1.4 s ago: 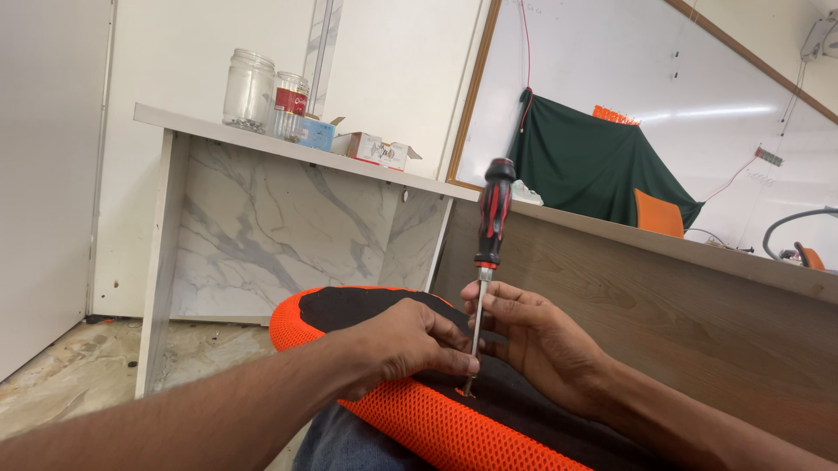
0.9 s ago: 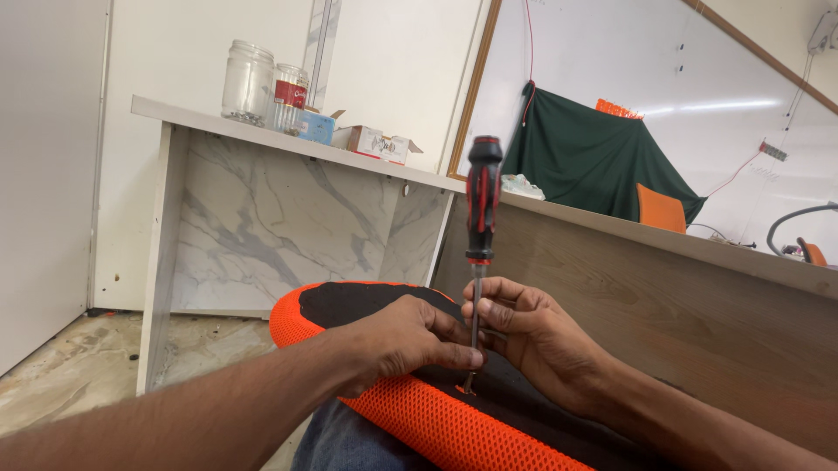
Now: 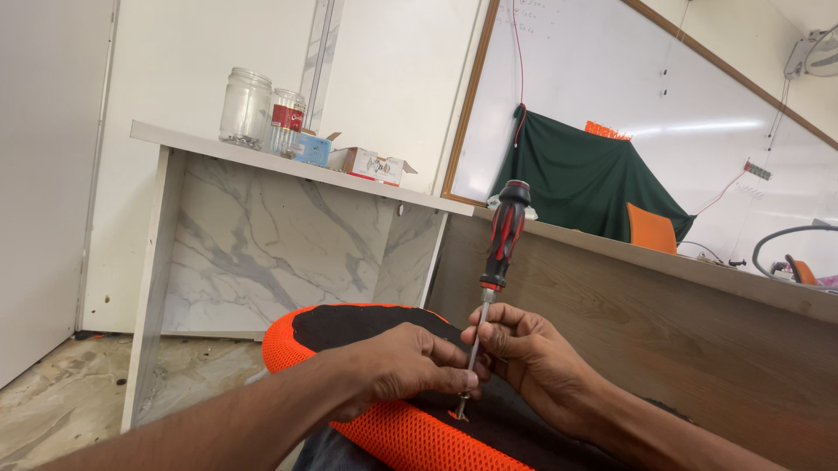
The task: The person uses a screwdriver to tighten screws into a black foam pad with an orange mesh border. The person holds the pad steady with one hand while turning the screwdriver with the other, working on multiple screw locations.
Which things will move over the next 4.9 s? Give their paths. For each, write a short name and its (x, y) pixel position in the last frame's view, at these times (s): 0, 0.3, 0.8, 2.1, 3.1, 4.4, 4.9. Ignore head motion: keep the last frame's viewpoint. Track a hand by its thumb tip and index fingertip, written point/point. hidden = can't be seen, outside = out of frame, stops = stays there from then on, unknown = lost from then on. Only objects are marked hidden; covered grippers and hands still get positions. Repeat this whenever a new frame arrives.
red and black screwdriver: (500, 255) (486, 247) (498, 255) (325, 350) (330, 355) (333, 352) (338, 353)
silver screw: (461, 407) (461, 402) (461, 402) (461, 402) hidden (448, 387) (443, 357)
left hand: (477, 385)/(480, 382) (478, 387)/(473, 384) (475, 411)/(473, 401) (436, 357)/(406, 366) (435, 354)/(403, 371) (420, 336)/(433, 327) (431, 328)/(435, 319)
right hand: (481, 323)/(472, 323) (479, 322)/(468, 322) (485, 320)/(480, 317) (450, 372)/(448, 384) (458, 401)/(457, 403) (454, 378)/(447, 372) (452, 352)/(456, 353)

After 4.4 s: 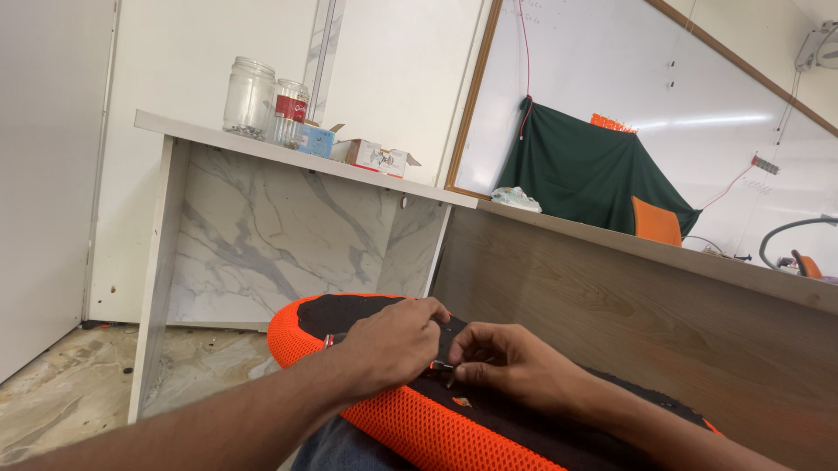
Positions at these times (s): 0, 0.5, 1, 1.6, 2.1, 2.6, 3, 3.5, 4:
silver screw: (452, 379) (447, 350) (444, 335) (440, 317) (435, 312) (409, 315) (427, 334) stops
black screw: hidden hidden hidden hidden hidden (462, 387) (468, 363) hidden hidden
left hand: (425, 329)/(437, 320) (435, 321)/(439, 312) (458, 355)/(457, 350) (444, 323)/(434, 326) (436, 315)/(432, 323) (412, 314)/(409, 322) (429, 341)/(420, 346) (424, 350)/(420, 345) (425, 351)/(422, 346)
right hand: (458, 370)/(451, 365) (456, 344)/(460, 346) (463, 333)/(462, 345) (447, 350)/(444, 354) (439, 346)/(439, 352) (470, 394)/(466, 379) (470, 379)/(456, 370) (470, 404)/(457, 391) (458, 409)/(459, 399)

